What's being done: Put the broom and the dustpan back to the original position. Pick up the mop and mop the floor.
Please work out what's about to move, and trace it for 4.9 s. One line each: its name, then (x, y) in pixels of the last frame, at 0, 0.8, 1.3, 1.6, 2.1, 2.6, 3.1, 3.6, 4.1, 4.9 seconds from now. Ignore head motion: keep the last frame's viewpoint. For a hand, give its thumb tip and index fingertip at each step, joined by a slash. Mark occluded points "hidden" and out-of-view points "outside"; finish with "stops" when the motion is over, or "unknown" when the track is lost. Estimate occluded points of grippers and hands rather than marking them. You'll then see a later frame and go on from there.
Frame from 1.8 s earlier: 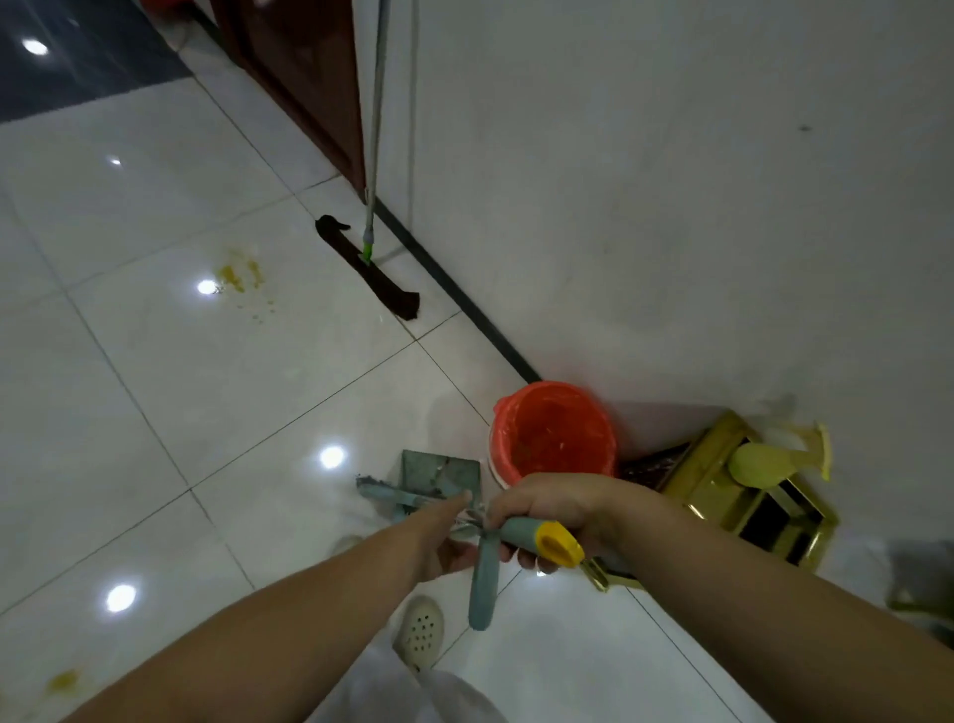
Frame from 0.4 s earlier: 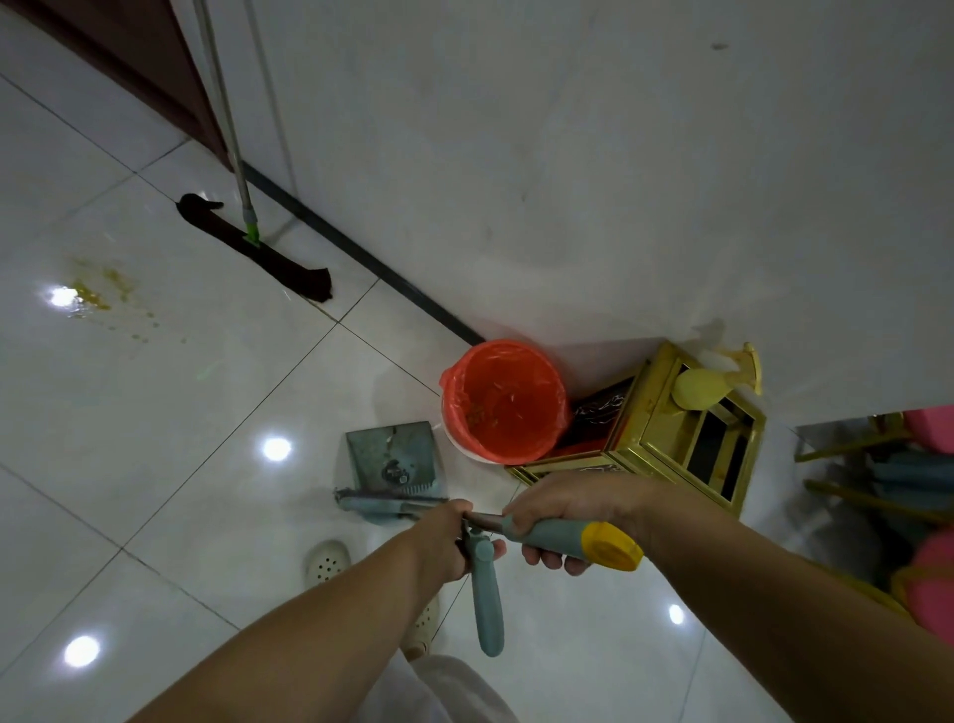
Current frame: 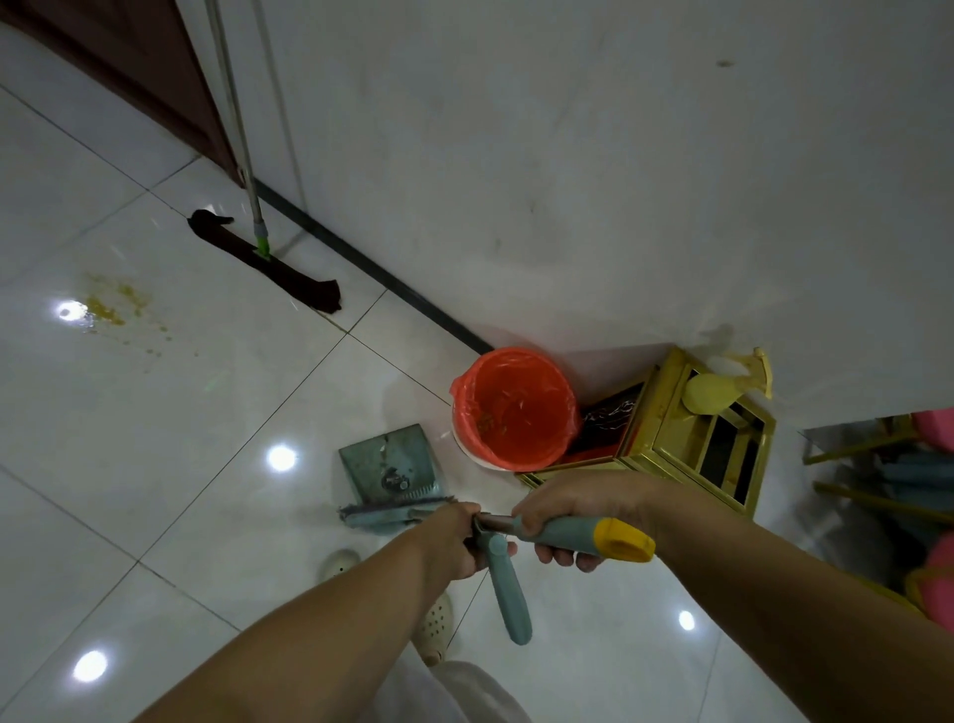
grey-green broom with yellow handle tip: (492, 523) (562, 574) (433, 533) stops
grey-green long-handled dustpan: (391, 468) (446, 531) (413, 497) stops
mop with green grip and brown cloth: (237, 119) (237, 119) (237, 119) (237, 119) (237, 119) (237, 119) outside outside outside (27, 21)
left hand: (483, 508)/(493, 525) (529, 545)/(537, 555) (433, 486)/(457, 503) (182, 385)/(215, 404) outside outside outside outside outside outside
right hand: (518, 528)/(514, 545) (578, 558)/(583, 582) (518, 454)/(531, 444) (249, 330)/(272, 339) (104, 187)/(116, 187) outside outside outside outside (25, 10)/(37, 20)

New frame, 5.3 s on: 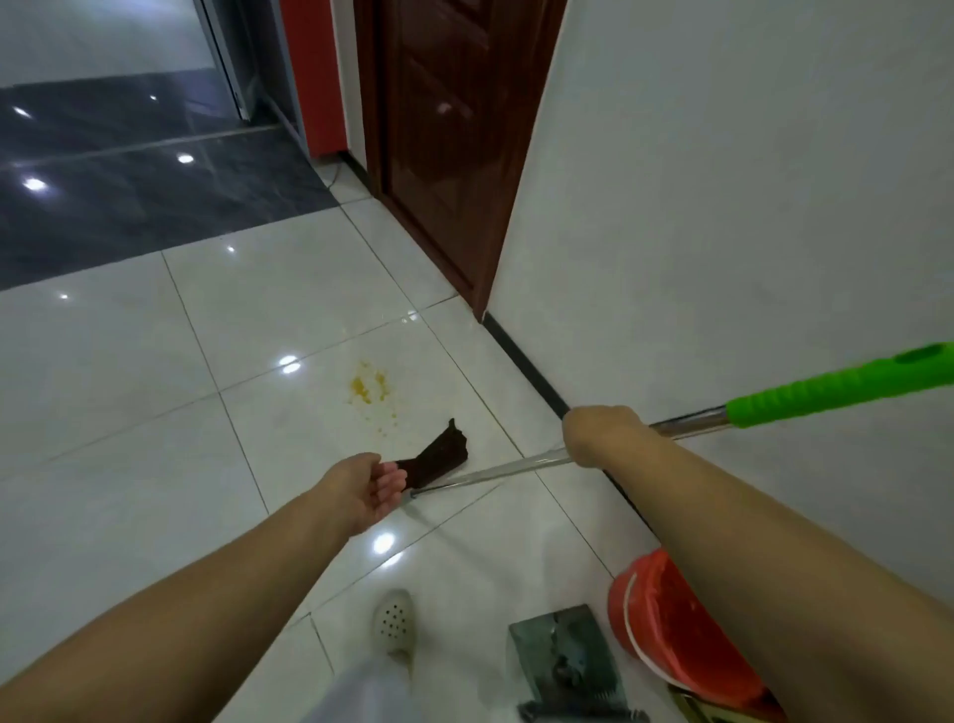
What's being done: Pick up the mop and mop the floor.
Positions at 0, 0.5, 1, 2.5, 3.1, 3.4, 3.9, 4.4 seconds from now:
mop with green grip and brown cloth: (589, 450) (567, 662) (497, 669) (385, 417) (408, 466) (448, 537) (463, 574) (428, 492)
left hand: (380, 465)/(399, 471) outside outside/(529, 719) (389, 398)/(396, 407) (413, 463)/(418, 470) (466, 558)/(480, 561) (476, 592)/(485, 598) (430, 485)/(434, 486)
right hand: (589, 453)/(584, 451) outside outside (376, 401)/(377, 390) (407, 501)/(420, 467) (468, 595)/(456, 575) (488, 669)/(498, 645) (428, 515)/(429, 484)

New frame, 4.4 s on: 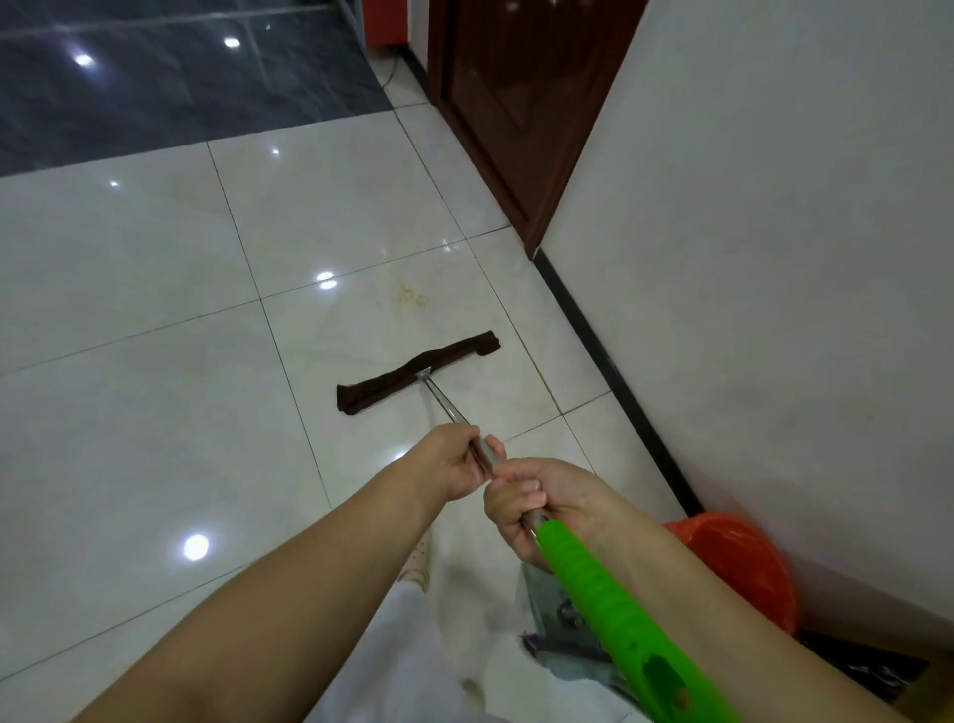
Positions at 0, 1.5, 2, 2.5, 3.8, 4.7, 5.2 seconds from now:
mop with green grip and brown cloth: (471, 435) (441, 263) (455, 277) (494, 224) (462, 239) (463, 415) (550, 626)
left hand: (482, 432)/(487, 435) (462, 280)/(478, 293) (470, 293)/(482, 301) (498, 244)/(505, 251) (470, 253)/(473, 259) (479, 415)/(482, 429) (561, 598)/(566, 620)
right hand: (491, 472)/(494, 438) (457, 230)/(467, 218) (476, 259)/(480, 256) (523, 201)/(530, 194) (481, 231)/(473, 228) (485, 435)/(483, 433) (606, 666)/(599, 687)

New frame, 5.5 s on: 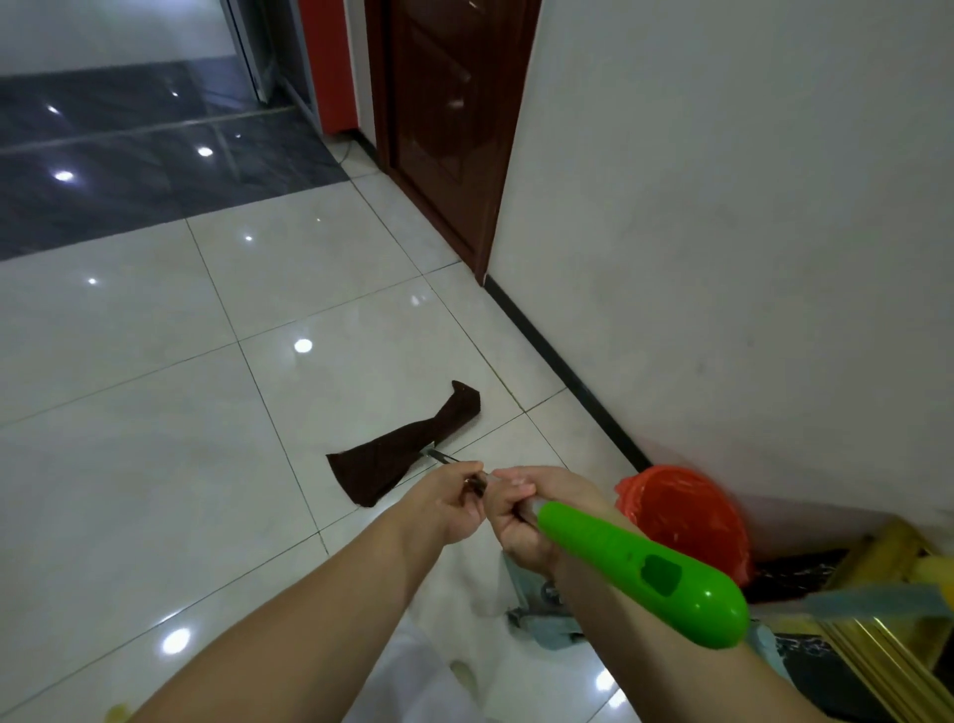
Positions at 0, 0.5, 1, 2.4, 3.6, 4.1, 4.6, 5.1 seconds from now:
mop with green grip and brown cloth: (468, 473) (458, 459) (451, 450) (398, 203) (390, 93) (361, 80) (325, 54) (268, 48)
left hand: (484, 470)/(484, 474) (479, 450)/(478, 457) (466, 451)/(472, 461) (407, 222)/(413, 222) (390, 116)/(399, 112) (362, 77)/(367, 73) (327, 54)/(332, 49) (265, 46)/(270, 40)
right hand: (488, 480)/(484, 473) (479, 467)/(479, 460) (468, 455)/(471, 443) (411, 192)/(410, 184) (405, 71)/(407, 63) unknown

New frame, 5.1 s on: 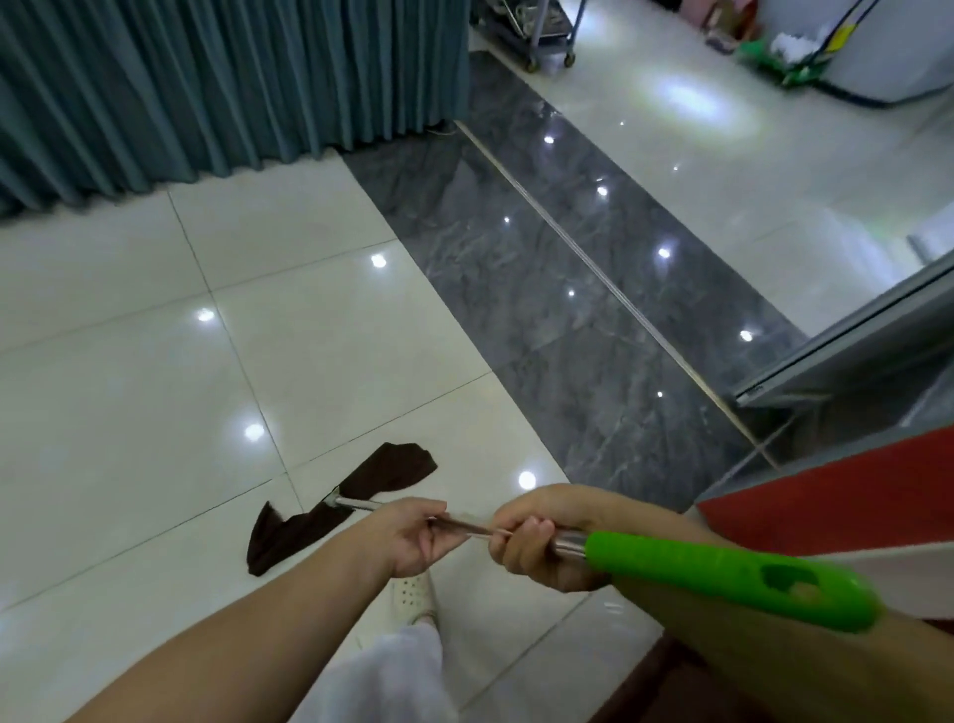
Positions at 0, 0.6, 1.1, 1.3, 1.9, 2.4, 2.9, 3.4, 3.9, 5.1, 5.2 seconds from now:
mop with green grip and brown cloth: (435, 519) (425, 390) (446, 335) (460, 337) (571, 404) (616, 408) (668, 346) (687, 340) (648, 398) (258, 705) outside
left hand: (446, 510)/(461, 519) (434, 383)/(439, 379) (431, 352)/(441, 348) (440, 356)/(453, 352) (528, 417)/(542, 410) (610, 402)/(621, 395) (658, 342)/(673, 332) (653, 352)/(636, 359) (608, 412)/(617, 401) (275, 673)/(270, 662) (227, 689)/(216, 680)

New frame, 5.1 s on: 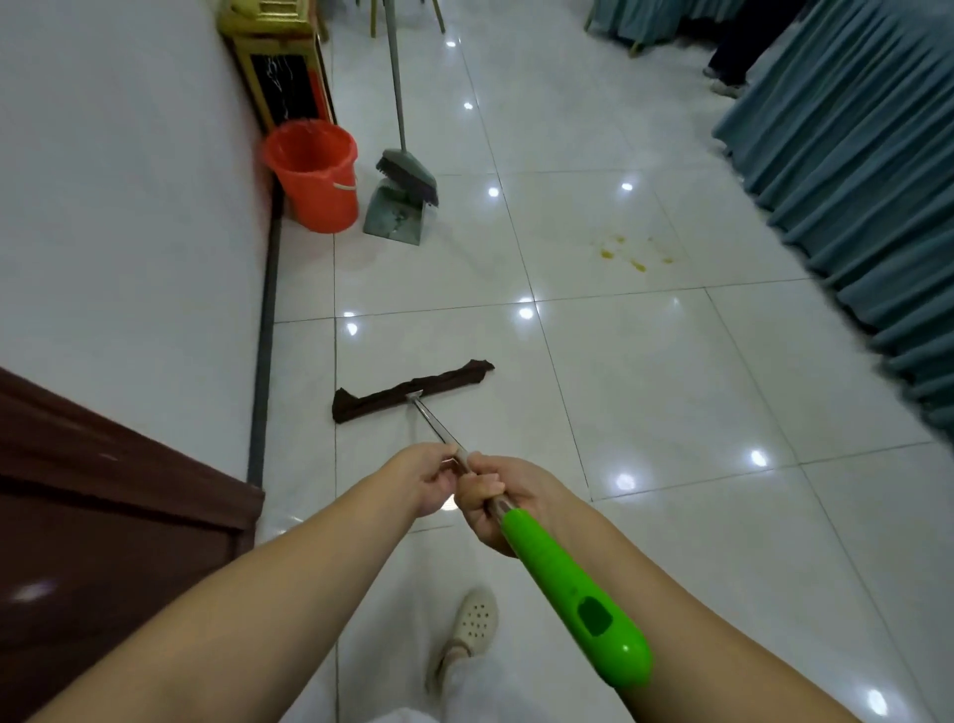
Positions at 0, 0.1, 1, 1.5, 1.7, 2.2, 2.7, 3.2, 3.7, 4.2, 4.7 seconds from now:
mop with green grip and brown cloth: (453, 447) (459, 409) (395, 226) (406, 212) (436, 216) (514, 215) (615, 195) (667, 169) (708, 113) (736, 105) (822, 125)
left hand: (461, 463)/(473, 460) (466, 432)/(480, 425) (402, 255)/(402, 248) (416, 244)/(417, 237) (444, 252)/(444, 246) (515, 248)/(518, 243) (605, 224)/(615, 220) (655, 197)/(661, 189) (700, 141)/(707, 136) (724, 131)/(733, 121) (800, 154)/(825, 134)
right hand: (464, 463)/(468, 469) (470, 420)/(474, 421) (406, 222)/(396, 207) (408, 205)/(393, 191) (432, 204)/(423, 194) (511, 207)/(508, 198) (616, 190)/(616, 185) (669, 165)/(675, 154) (719, 109)/(724, 99) (742, 101)/(749, 89) (833, 120)/(840, 111)

